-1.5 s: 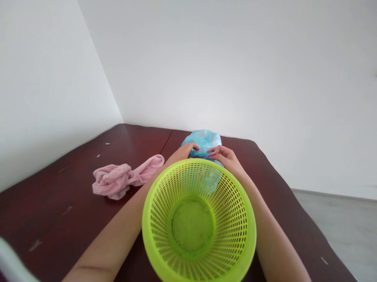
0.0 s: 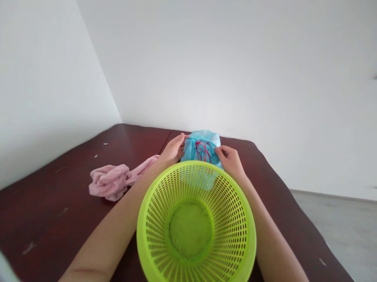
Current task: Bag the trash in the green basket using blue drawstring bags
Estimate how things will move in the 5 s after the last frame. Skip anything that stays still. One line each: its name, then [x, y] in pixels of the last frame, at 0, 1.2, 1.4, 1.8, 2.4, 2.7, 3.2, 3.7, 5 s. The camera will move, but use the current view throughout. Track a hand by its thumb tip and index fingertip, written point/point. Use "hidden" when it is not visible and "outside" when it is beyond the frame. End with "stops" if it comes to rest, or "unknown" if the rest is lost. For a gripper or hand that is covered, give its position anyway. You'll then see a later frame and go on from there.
blue drawstring bag: [201, 153] [204, 155] [204, 155] [200, 155] [190, 154] [193, 153] [204, 157] [198, 152] [213, 156]
left hand: [190, 136]/[189, 139] [192, 138]/[189, 141] [195, 139]/[193, 141] [195, 144]/[195, 146] [173, 140]/[180, 141] [186, 143]/[191, 140] [193, 148]/[196, 151] [154, 118]/[157, 122] [171, 138]/[170, 143]
right hand: [214, 148]/[217, 158] [228, 147]/[230, 142] [221, 148]/[219, 148] [211, 154]/[211, 155] [215, 146]/[213, 153] [203, 160]/[205, 159] [214, 147]/[215, 155] [222, 148]/[224, 156] [257, 138]/[259, 143]

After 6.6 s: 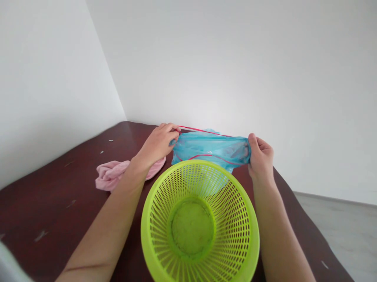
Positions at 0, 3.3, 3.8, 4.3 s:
blue drawstring bag: [211, 149] [204, 148] [207, 146] [240, 157]
white plastic bag with orange markings: hidden [191, 151] [178, 154] [146, 128]
left hand: [175, 145]/[175, 145] [198, 146]/[197, 142] [187, 139]/[189, 136] [141, 122]/[139, 115]
right hand: [250, 133]/[249, 148] [219, 145]/[213, 149] [231, 141]/[232, 148] [274, 148]/[281, 152]

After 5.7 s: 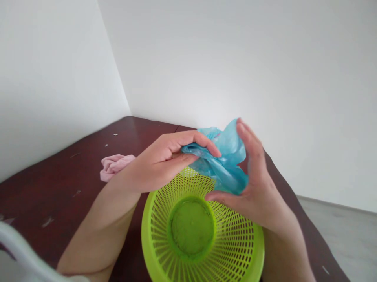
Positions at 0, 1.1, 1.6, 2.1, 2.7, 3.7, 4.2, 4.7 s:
blue drawstring bag: [223, 161] [255, 171] [254, 193] [250, 187] [271, 212] stops
blue drawstring bag: [207, 133] [207, 133] [207, 133] [207, 133] [207, 133] [229, 148] [218, 147] [212, 152]
white plastic bag with orange markings: hidden [163, 159] [163, 159] [163, 159] [164, 158] [156, 149] stops
left hand: [204, 154]/[217, 155] [139, 96]/[112, 113] [139, 100]/[110, 119] [139, 96]/[132, 113] [191, 155]/[187, 142] [193, 157]/[193, 142] [203, 145]/[205, 140] [207, 160]/[210, 143]
right hand: [205, 191]/[235, 128] [263, 182]/[264, 180] [248, 216]/[247, 195] [247, 206]/[243, 193] [205, 161]/[209, 153] [237, 153]/[234, 161] [230, 150]/[230, 144] [218, 147]/[218, 150]

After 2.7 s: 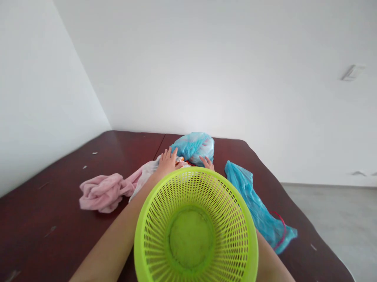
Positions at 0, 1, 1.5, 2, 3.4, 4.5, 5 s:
blue drawstring bag: [195, 148] [209, 153] [201, 153] [197, 159] [191, 157] [191, 160] [191, 156]
white plastic bag with orange markings: [153, 170] [144, 162] [148, 159] stops
left hand: [181, 162]/[176, 149] [183, 164]/[181, 149] [191, 151]/[192, 146] [197, 166]/[197, 149] [182, 143]/[186, 145] [186, 151]/[176, 151] [169, 144]/[165, 151]
right hand: [196, 166]/[199, 157] [225, 154]/[223, 161] [217, 152]/[217, 147] [205, 151]/[206, 154] [199, 155]/[198, 150] [199, 157]/[199, 157] [214, 147]/[211, 147]

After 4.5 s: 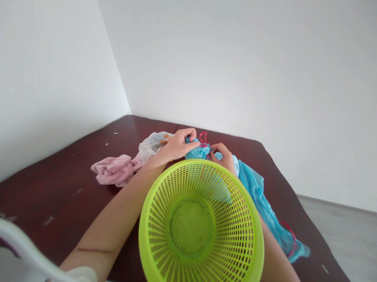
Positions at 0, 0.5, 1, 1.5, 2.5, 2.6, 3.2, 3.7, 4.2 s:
blue drawstring bag: [203, 153] [203, 149] [207, 147] [207, 154] [209, 153] [208, 153] [202, 149] [209, 144] [202, 141]
left hand: [199, 144]/[188, 142] [182, 134]/[177, 141] [170, 115]/[169, 116] [204, 150]/[199, 150] [205, 146]/[203, 154] [205, 142]/[205, 151] [201, 131]/[198, 141] [185, 115]/[186, 130] [183, 115]/[192, 120]
right hand: [210, 152]/[210, 152] [228, 144]/[225, 143] [239, 142]/[239, 143] [224, 146]/[220, 150] [222, 143]/[221, 140] [217, 147]/[217, 144] [211, 157]/[212, 158] [249, 149]/[255, 139] [218, 155]/[222, 166]

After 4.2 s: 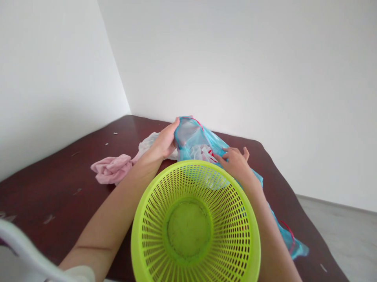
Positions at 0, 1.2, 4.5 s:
blue drawstring bag: [200, 141] [222, 150] [212, 147]
white plastic bag with red print: [204, 154] [212, 153] [215, 150]
left hand: [181, 116]/[190, 120] [205, 162]/[206, 157] [185, 150]/[184, 145]
right hand: [216, 155]/[221, 166] [232, 145]/[234, 151] unknown

